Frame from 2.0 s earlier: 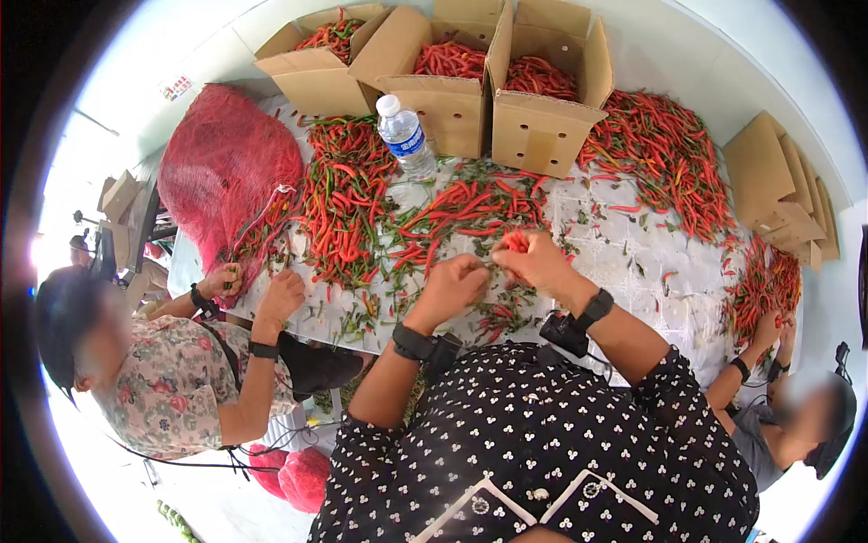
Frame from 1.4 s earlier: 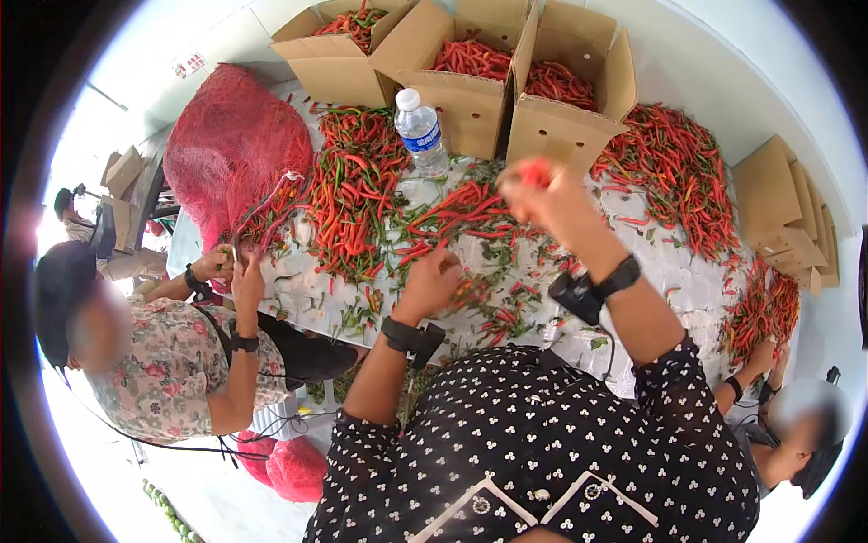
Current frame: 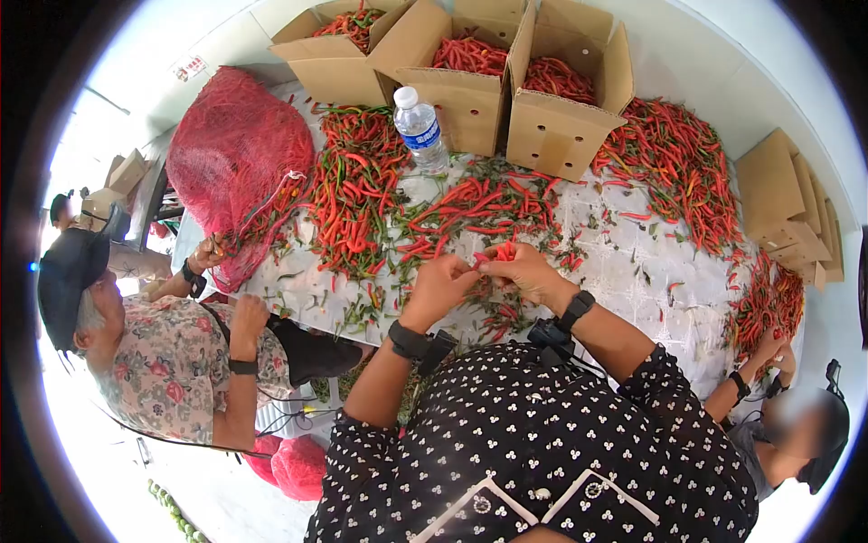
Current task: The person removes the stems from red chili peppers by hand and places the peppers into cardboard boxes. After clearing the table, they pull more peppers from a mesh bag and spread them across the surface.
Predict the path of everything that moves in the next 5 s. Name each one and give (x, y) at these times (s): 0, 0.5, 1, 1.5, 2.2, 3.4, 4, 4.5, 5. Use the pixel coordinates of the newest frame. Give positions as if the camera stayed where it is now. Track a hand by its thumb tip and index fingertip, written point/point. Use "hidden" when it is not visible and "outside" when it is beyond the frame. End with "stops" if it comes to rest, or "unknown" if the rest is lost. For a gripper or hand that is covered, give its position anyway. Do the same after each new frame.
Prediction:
bunch of red chili peppers: (502, 255) (503, 267) (518, 262) (509, 253) (490, 4) hidden hidden hidden hidden
bunch of red chili peppers: hidden hidden hidden hidden hidden (490, 261) (508, 266) (496, 250) (509, 240)
orange chili pepper: hidden hidden (475, 285) (488, 261) (468, 8) hidden hidden hidden hidden
left hand: (475, 276)/(464, 278) (480, 280)/(480, 283) (465, 286)/(460, 280) (485, 270)/(474, 256) (425, 263)/(422, 260) (474, 257)/(469, 253) (435, 271)/(431, 268) (465, 261)/(464, 250) (484, 257)/(484, 268)
right hand: (484, 265)/(484, 258) (491, 258)/(489, 262) (503, 258)/(503, 259) (490, 248)/(493, 253) outside (484, 270)/(486, 272) (502, 280)/(504, 271) (487, 261)/(490, 260) (502, 235)/(501, 234)

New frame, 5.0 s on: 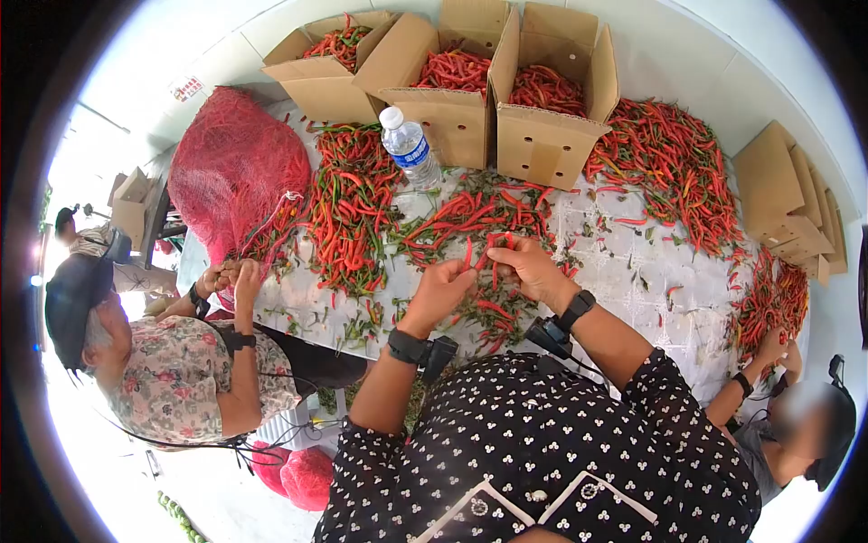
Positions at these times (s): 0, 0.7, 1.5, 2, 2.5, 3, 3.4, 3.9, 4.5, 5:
bunch of red chili peppers: (499, 254) (496, 259) (536, 155) (517, 257) (543, 262) (531, 263) (509, 271) (507, 271) (504, 272) (547, 272)
left hand: (474, 272)/(475, 282) (482, 276)/(481, 252) (481, 297)/(468, 293) (481, 286)/(478, 269) (483, 268)/(479, 262) (499, 275)/(493, 280) (486, 267)/(481, 267) (435, 279)/(428, 294) (478, 298)/(475, 292) (487, 210)/(485, 202)
right hand: (491, 249)/(491, 248) (485, 265)/(483, 264) (510, 154)/(512, 143) (500, 264)/(502, 260) (540, 236)/(537, 253) (515, 260)/(512, 259) (495, 281)/(496, 275) (498, 274)/(495, 273) (488, 286)/(493, 282) (531, 276)/(528, 281)

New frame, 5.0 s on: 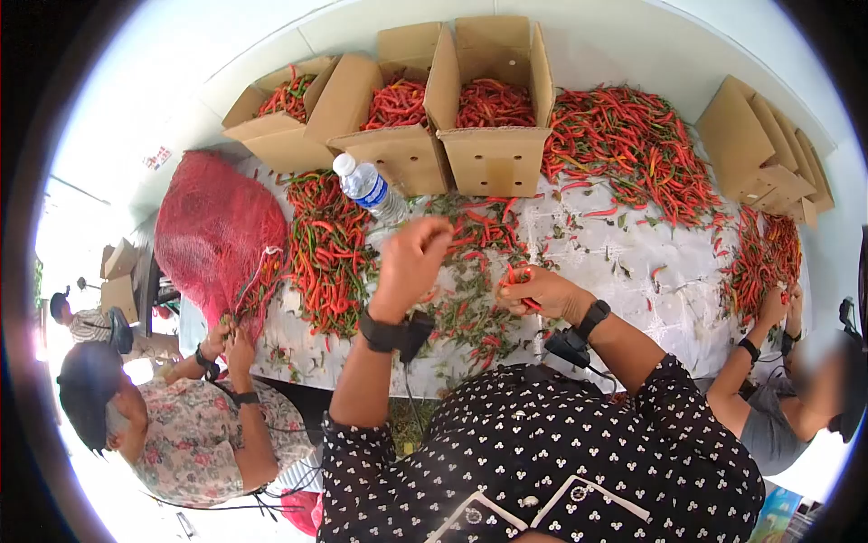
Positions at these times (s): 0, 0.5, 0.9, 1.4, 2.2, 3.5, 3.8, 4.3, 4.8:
bunch of red chili peppers: (519, 285) (570, 199) (548, 199) (519, 228) (506, 264) (544, 273) (534, 271) stops
left hand: (445, 239)/(443, 232) (463, 172)/(460, 165) (495, 207)/(496, 190) (499, 240)/(499, 230) (470, 278)/(475, 258) (497, 286)/(498, 277) (490, 282)/(486, 279) (512, 320)/(506, 323) (499, 272)/(491, 275)
right hand: (504, 292)/(502, 297) (561, 200)/(561, 201) (535, 202)/(536, 200) (512, 233)/(511, 227) (490, 263)/(492, 263) (537, 252)/(534, 263) (516, 271)/(517, 273) (532, 259)/(528, 266) (517, 272)/(518, 276)

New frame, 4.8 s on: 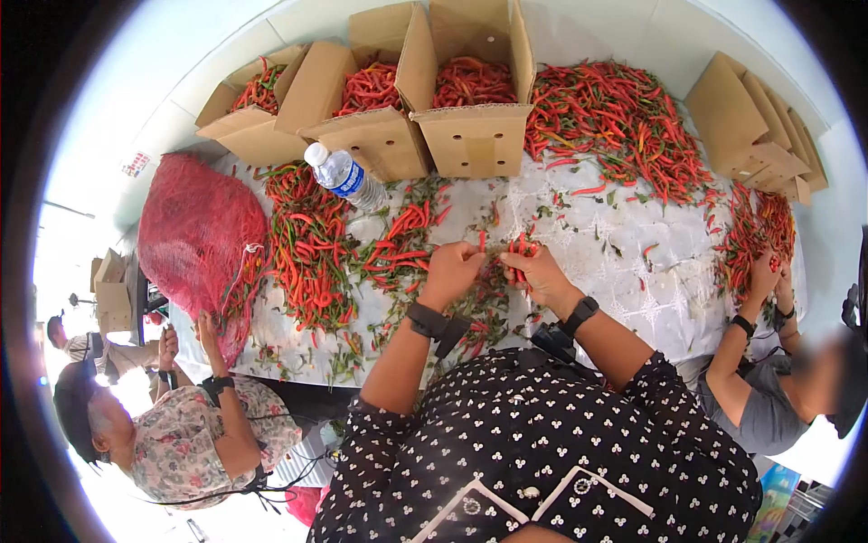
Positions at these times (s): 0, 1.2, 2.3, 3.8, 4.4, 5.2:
bunch of red chili peppers: (521, 258) (520, 265) (508, 272) (625, 316) (503, 264) (484, 267)
left hand: (484, 256)/(476, 259) (458, 280)/(454, 272) (445, 273)/(447, 263) (469, 267)/(471, 260) (460, 328)/(460, 327) (457, 286)/(453, 276)
right hand: (502, 255)/(504, 259) (506, 251)/(507, 256) (493, 265)/(494, 265) (610, 316)/(608, 312) (488, 247)/(486, 253) (465, 269)/(465, 266)

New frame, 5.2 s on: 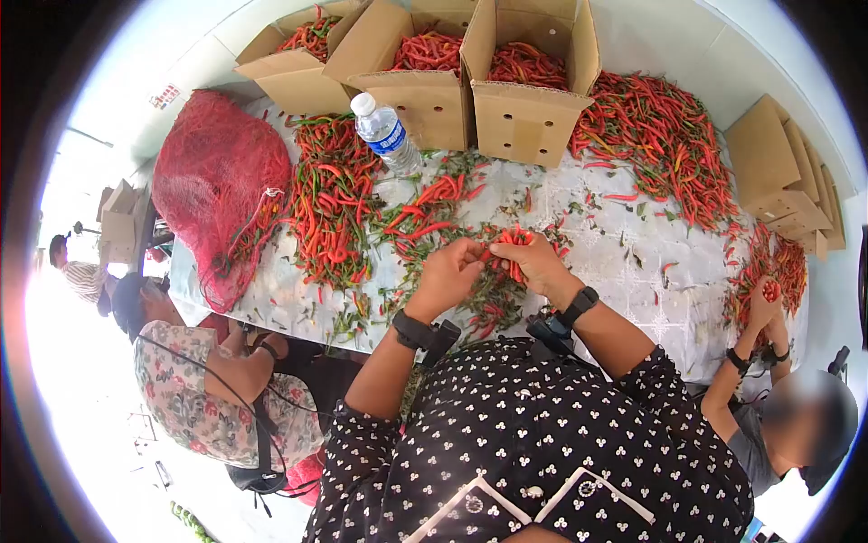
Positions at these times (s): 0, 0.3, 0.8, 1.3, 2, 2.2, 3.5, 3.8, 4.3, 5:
bunch of red chili peppers: (513, 250) (518, 237) (529, 260) (526, 247) hidden hidden hidden hidden hidden hidden
small handful of red chili peppers: hidden hidden hidden hidden hidden hidden (468, 248) (479, 264) (495, 245) (477, 249)
left hand: (481, 264)/(479, 253) (454, 248)/(451, 235) (463, 273)/(463, 265) (492, 271)/(499, 247) (440, 252)/(438, 250) (440, 237)/(441, 241) (467, 272)/(463, 273) (470, 287)/(465, 286) (415, 261)/(420, 251) (463, 269)/(468, 265)
right hand: (493, 248)/(493, 246) (496, 241)/(500, 240) (515, 255)/(513, 252) (509, 234)/(508, 240) (540, 15)/(549, 1) (488, 135)/(488, 122) (473, 253)/(471, 251) (477, 252)/(480, 265) (484, 248)/(497, 260) (479, 253)/(475, 252)

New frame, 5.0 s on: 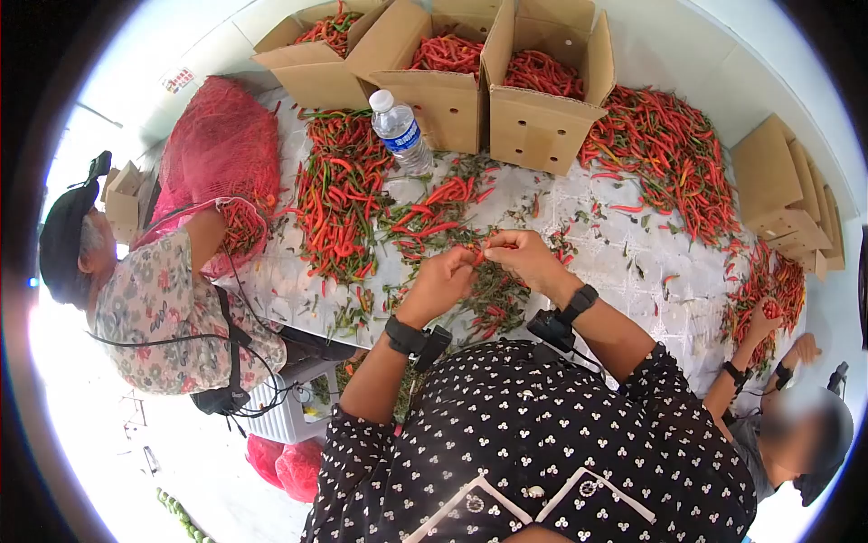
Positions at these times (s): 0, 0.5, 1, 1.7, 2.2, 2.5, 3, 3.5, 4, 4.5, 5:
small handful of red chili peppers: (484, 248) (542, 89) (497, 236) (522, 233) hidden hidden hidden hidden hidden hidden hidden
long red chili peppers: hidden hidden hidden hidden hidden hidden hidden hidden hidden (542, 89) (546, 52)
left hand: (469, 268)/(475, 264) (460, 253)/(461, 243) (478, 253)/(473, 248) (438, 196)/(434, 185) (460, 218)/(459, 201) (461, 221)/(459, 210) (459, 229)/(458, 220) (456, 225)/(459, 214) stops
right hand: (486, 253)/(482, 252) (561, 94)/(554, 87) (494, 240)/(494, 236) (516, 212)/(515, 221) (504, 211)/(503, 220) (557, 130)/(547, 138) (546, 70)/(551, 61) (559, 96)/(568, 94) (547, 84)/(564, 93) (546, 90)/(560, 93) (541, 42)/(550, 44)

